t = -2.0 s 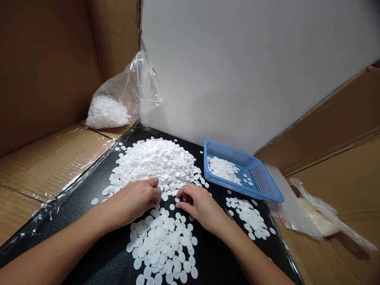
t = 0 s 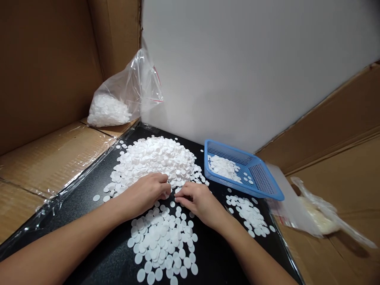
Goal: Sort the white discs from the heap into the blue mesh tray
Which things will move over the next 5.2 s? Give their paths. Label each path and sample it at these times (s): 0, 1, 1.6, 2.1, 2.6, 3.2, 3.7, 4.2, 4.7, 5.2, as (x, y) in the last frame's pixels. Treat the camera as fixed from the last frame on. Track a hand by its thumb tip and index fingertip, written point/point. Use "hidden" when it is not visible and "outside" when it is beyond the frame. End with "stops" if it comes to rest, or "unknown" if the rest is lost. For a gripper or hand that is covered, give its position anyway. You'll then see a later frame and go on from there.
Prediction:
left hand: (164, 192)/(164, 201) (175, 189)/(171, 188) (170, 192)/(169, 191) (169, 187)/(172, 183) (169, 196)/(173, 186) (164, 187)/(167, 192) (163, 193)/(165, 201) (165, 193)/(164, 193) (172, 204)/(166, 199) (160, 183)/(157, 194)
right hand: (176, 198)/(174, 203) (178, 204)/(175, 203) (186, 212)/(184, 216) (186, 199)/(179, 202) (183, 203)/(181, 206) (182, 202)/(183, 204) (179, 200)/(176, 203) (166, 198)/(166, 199) (170, 190)/(175, 194) (170, 213)/(180, 215)

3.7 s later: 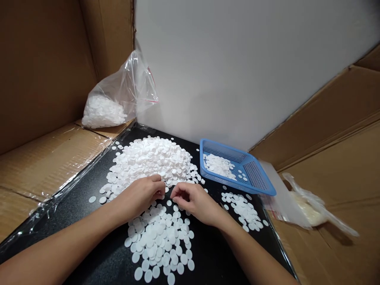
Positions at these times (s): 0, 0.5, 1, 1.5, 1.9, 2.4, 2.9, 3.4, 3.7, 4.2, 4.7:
metal thread snips: hidden (233, 220) (233, 220) (233, 220) (233, 220) (233, 220) (231, 203) (217, 205) (215, 207) (214, 209) (212, 209)
white disc: hidden hidden hidden hidden hidden (211, 200) (207, 207) (207, 201) (206, 202) stops
left hand: (159, 193)/(161, 201) (161, 192)/(160, 192) (168, 203)/(162, 199) (156, 183)/(153, 194) (172, 197)/(172, 196) (223, 199)/(209, 203) (210, 209)/(209, 207) (214, 201)/(207, 204) (214, 205)/(210, 202) (217, 204)/(212, 206) (216, 206)/(211, 210)
right hand: (175, 200)/(172, 203) (163, 198)/(162, 199) (165, 189)/(171, 193) (166, 212)/(176, 214) (188, 205)/(191, 206) (230, 202)/(233, 208) (232, 206)/(228, 207) (222, 210)/(213, 190) (220, 212)/(212, 190) (220, 214)/(208, 193) (219, 214)/(207, 195)

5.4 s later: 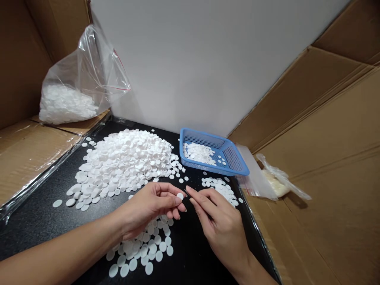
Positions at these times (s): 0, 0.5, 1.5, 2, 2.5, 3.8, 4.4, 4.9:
metal thread snips: (189, 196) (196, 202) (203, 210) (198, 187) (198, 204) stops
small batch of white discs: (144, 246) (144, 246) (144, 246) (144, 246) (144, 246) (124, 242) (131, 239) (124, 232)
white disc: (180, 196) (183, 205) (183, 206) (159, 184) hidden hidden hidden hidden
left hand: (186, 199)/(186, 198) (192, 207)/(189, 213) (185, 207)/(190, 211) (162, 189)/(164, 192) (118, 220)/(131, 221) (126, 217)/(134, 207) (132, 201)/(141, 202) (131, 193)/(130, 182)
right hand: (196, 199)/(185, 186) (184, 202)/(183, 187) (184, 205)/(190, 213) (198, 189)/(194, 184) (162, 233)/(167, 187) (106, 265)/(114, 212) (119, 233)/(110, 204) (115, 225)/(111, 212)

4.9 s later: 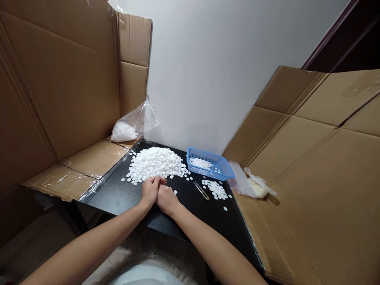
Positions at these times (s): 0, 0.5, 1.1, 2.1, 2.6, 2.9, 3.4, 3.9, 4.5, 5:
small batch of white discs: (158, 196) (168, 185) (197, 158) hidden hidden hidden hidden hidden hidden hidden
handful of white discs: hidden (167, 194) (167, 194) (165, 193) hidden hidden hidden (202, 158) hidden hidden
left hand: (163, 174)/(161, 171) (158, 171)/(165, 177) (169, 177)/(174, 183) (157, 193)/(162, 189) (155, 184)/(157, 183) (148, 183)/(150, 184) (150, 185)/(152, 186) (156, 189)/(160, 191) (139, 178)/(135, 162) (153, 180)/(151, 159)
right hand: (153, 191)/(150, 187) (165, 171)/(164, 175) (193, 151)/(195, 149) (163, 202)/(166, 187) (157, 191)/(157, 188) (164, 192)/(166, 192) (163, 192)/(168, 197) (199, 151)/(201, 148) (182, 206)/(179, 204) (198, 170)/(198, 173)

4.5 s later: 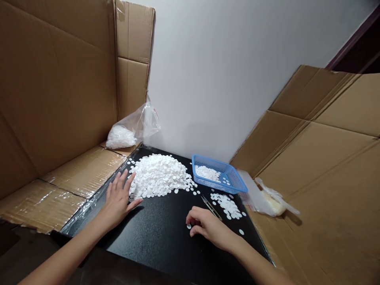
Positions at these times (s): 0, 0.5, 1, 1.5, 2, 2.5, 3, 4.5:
left hand: (138, 196)/(133, 176) (156, 197)/(153, 171) (166, 172)/(165, 160) (166, 185)/(167, 187) (167, 221)/(169, 197) (173, 227)/(176, 198) (171, 227)/(170, 231) (168, 219)/(168, 230)
right hand: (192, 233)/(188, 231) (209, 185)/(209, 189) (167, 175)/(167, 160) (167, 187)/(165, 181) (176, 221)/(172, 204) (181, 216)/(179, 215) (175, 230)/(176, 230) (170, 229)/(172, 231)

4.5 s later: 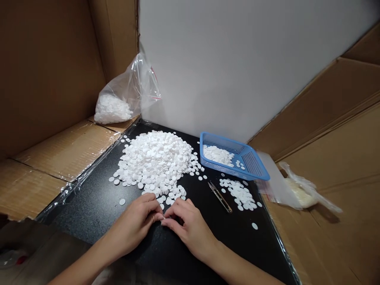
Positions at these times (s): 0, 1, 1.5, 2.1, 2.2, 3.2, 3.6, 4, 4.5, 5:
metal thread snips: (220, 197) (220, 197) (220, 197) (220, 197) (220, 197) (220, 197) (217, 194) (218, 187) (199, 199) (196, 210)
white disc: hidden (161, 227) (161, 227) (162, 220) (162, 218) (170, 216) (170, 211) (175, 211) (182, 204) (185, 207)
left hand: (160, 209)/(160, 220) (154, 203)/(155, 209) (164, 239)/(158, 227) (162, 218)/(162, 227) (164, 209)/(164, 219) (174, 213)/(170, 205) (173, 210)/(171, 206) (182, 209)/(178, 213) (188, 204)/(185, 206) (192, 208)/(190, 210)
right hand: (162, 219)/(165, 222) (175, 221)/(175, 224) (178, 213)/(172, 220) (179, 206)/(175, 211) (179, 206)/(175, 209) (169, 217)/(164, 213) (212, 184)/(215, 189) (219, 188)/(218, 188) (202, 203)/(190, 185) (199, 215)/(188, 199)

